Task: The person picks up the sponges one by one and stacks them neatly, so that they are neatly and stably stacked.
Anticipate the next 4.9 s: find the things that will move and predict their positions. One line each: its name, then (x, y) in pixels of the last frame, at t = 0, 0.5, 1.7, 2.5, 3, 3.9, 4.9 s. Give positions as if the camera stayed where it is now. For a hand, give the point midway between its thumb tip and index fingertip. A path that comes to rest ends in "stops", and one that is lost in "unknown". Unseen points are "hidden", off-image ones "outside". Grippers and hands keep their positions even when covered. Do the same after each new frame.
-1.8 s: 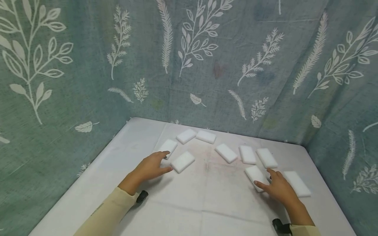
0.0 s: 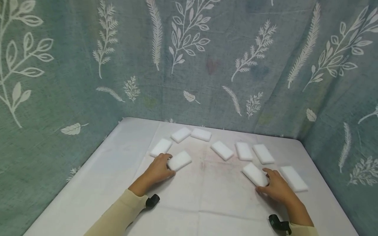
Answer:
white rectangular sponge: (179, 161) (188, 163) (209, 182) (209, 181) (209, 181) (208, 181) (208, 186)
white rectangular sponge: (256, 176) (256, 176) (250, 177) (245, 175) (239, 175) (229, 174) (213, 177)
left hand: (166, 164) (173, 163) (193, 178) stops
right hand: (252, 179) (254, 179) (250, 178) (245, 175) (238, 177) (228, 175) (213, 178)

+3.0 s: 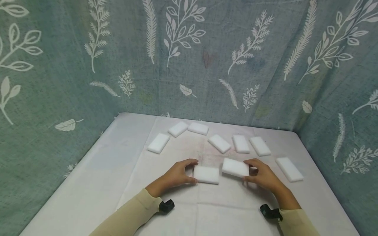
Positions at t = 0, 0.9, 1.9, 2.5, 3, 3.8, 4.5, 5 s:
white rectangular sponge: (236, 168) (226, 167) (210, 171) stops
right hand: (235, 170) (226, 169) (211, 171) (207, 171) stops

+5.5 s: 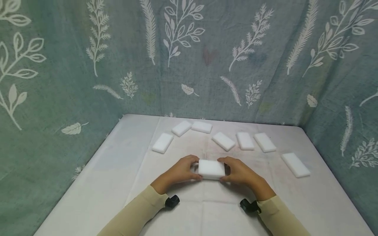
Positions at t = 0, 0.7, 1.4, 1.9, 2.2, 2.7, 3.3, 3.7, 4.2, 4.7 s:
right hand: (211, 170) (212, 169) (212, 169) (211, 165) (216, 156) (221, 146) (219, 143) (220, 144) (219, 146) (220, 149)

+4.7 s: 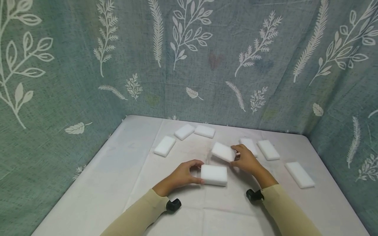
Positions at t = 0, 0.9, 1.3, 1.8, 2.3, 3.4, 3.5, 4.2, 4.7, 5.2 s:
white rectangular sponge: (224, 153) (225, 156) (226, 158) (222, 162) (219, 166) (215, 169) stops
right hand: (223, 154) (225, 157) (225, 158) (221, 163) (218, 166) (215, 170) stops

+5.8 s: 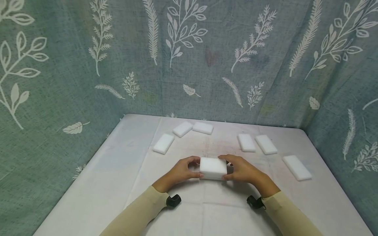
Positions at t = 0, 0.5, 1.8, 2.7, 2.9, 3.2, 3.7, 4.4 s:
right hand: (213, 167) (213, 167) (214, 166) (228, 151) (232, 147) (238, 142) (240, 143) (243, 147)

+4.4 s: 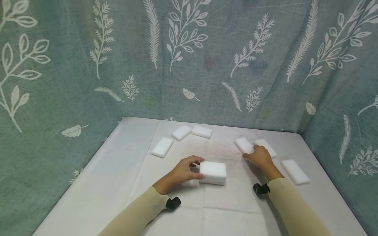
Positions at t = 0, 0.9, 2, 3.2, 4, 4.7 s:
white rectangular sponge: (245, 146) (237, 150) (231, 152) (224, 161) (218, 165) (215, 166)
right hand: (242, 150) (235, 151) (230, 154) (222, 161) (217, 164) (214, 166)

